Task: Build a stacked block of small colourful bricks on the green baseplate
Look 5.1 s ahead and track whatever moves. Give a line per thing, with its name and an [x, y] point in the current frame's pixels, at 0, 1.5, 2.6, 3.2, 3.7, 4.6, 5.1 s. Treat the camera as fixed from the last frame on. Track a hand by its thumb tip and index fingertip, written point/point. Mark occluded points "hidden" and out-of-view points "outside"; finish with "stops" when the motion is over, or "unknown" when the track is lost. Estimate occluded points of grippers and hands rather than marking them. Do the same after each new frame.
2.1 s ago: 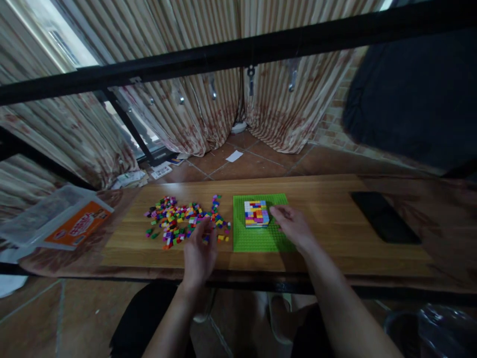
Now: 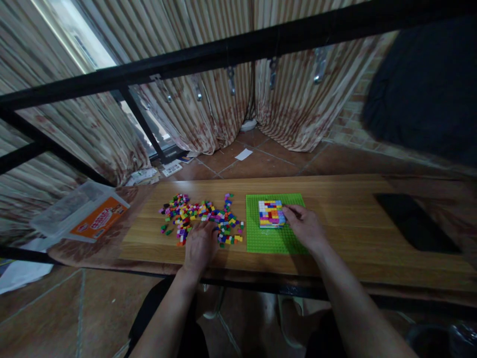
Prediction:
left hand: [214, 232]/[218, 229] [262, 215]/[263, 207] [269, 210]/[270, 213] [268, 207]/[269, 220] [268, 204]/[266, 218] [271, 205]/[266, 213] [271, 207]/[263, 212]

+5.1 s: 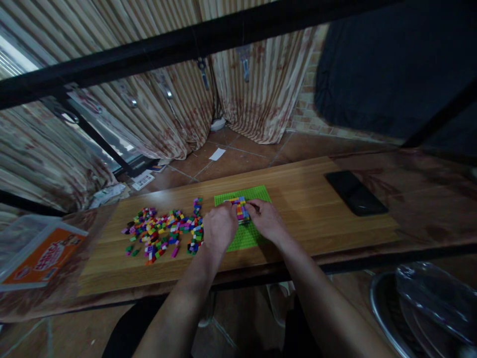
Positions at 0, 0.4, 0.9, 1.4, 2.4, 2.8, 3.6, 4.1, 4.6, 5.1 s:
left hand: [234, 206]/[230, 212] [233, 206]/[231, 213] [235, 209]/[230, 212] [231, 208]/[231, 215] [237, 210]/[227, 219] [237, 212]/[225, 218] [235, 211]/[231, 219] [233, 212]/[232, 221] [232, 215]/[225, 221] [231, 213]/[226, 220]

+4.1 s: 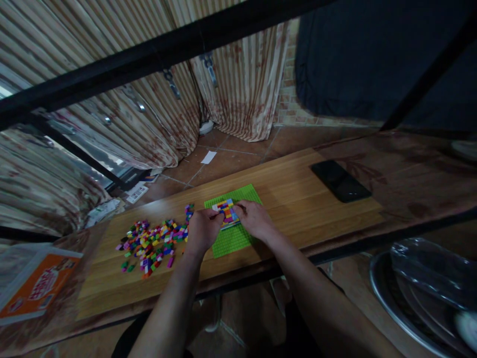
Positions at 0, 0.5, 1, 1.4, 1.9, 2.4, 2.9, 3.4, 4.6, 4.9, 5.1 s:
left hand: [223, 215]/[222, 224] [222, 218]/[216, 225] [221, 217]/[216, 224] [219, 216]/[217, 224] [219, 214]/[216, 222] [219, 215]/[217, 222] [219, 215]/[219, 224] [216, 218]/[221, 222] [219, 221]/[221, 214] stops
right hand: [234, 207]/[233, 210] [235, 207]/[234, 211] [235, 207]/[234, 211] [234, 207]/[233, 210] [231, 207]/[231, 209] [225, 215]/[229, 205] [225, 217]/[227, 205] [232, 207]/[229, 210] [233, 205]/[232, 212] [233, 207]/[231, 210] [231, 208]/[230, 210]

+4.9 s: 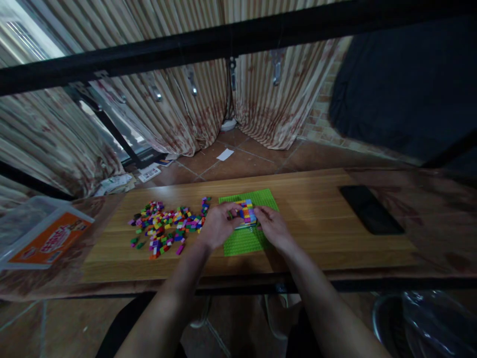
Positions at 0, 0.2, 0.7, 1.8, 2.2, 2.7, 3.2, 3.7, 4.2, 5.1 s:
small pink brick: hidden hidden hidden hidden hidden hidden hidden [242, 218] [233, 225] [240, 213]
left hand: [240, 220]/[243, 213] [241, 220]/[244, 213] [240, 219]/[245, 213] [239, 217]/[244, 212] [238, 215]/[243, 211] [237, 214]/[242, 214] [240, 221]/[242, 210] [239, 220]/[242, 213] [234, 230]/[236, 226] [238, 217]/[242, 212]
right hand: [254, 209]/[250, 211] [252, 210]/[249, 211] [242, 214]/[245, 208] [242, 214]/[245, 207] [244, 214]/[245, 207] [242, 214]/[243, 209] [252, 208]/[250, 211] [244, 210]/[244, 212] [249, 207]/[248, 212] [245, 217]/[246, 214]

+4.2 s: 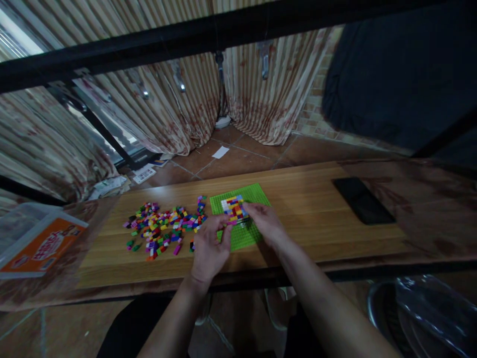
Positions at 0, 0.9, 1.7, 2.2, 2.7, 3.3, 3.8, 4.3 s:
small pink brick: [230, 223] [235, 211] [236, 221] [230, 235] stops
left hand: [231, 227]/[232, 223] [234, 214]/[237, 209] [240, 222]/[243, 212] [230, 223]/[232, 213] [233, 215]/[235, 206] [228, 215]/[227, 204] stops
right hand: [244, 204]/[244, 209] [240, 214]/[242, 211] [238, 213]/[239, 223] [242, 211]/[244, 224] [249, 206]/[249, 213] [253, 203]/[251, 205] [237, 207]/[243, 201] [235, 208]/[239, 201]

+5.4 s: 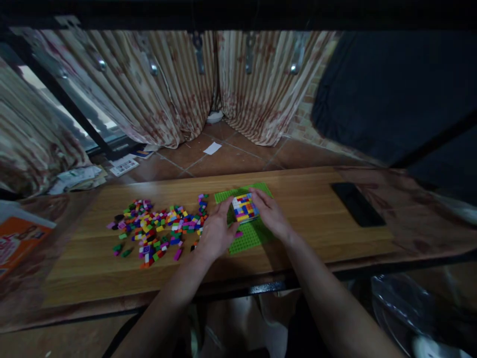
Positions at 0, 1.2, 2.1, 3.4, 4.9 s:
green baseplate: [248, 217] [257, 220] stops
multicoloured stacked brick block: [244, 209] [254, 210] stops
small pink brick: [238, 235] [257, 218] [258, 217] hidden hidden
left hand: [235, 223]/[234, 197] [252, 219]/[254, 218] [253, 218]/[253, 220] [200, 213]/[207, 210] [205, 206]/[207, 200]
right hand: [252, 194]/[246, 190] [267, 190]/[258, 200] [255, 214]/[256, 201] [276, 190]/[275, 195] [263, 194]/[263, 196]

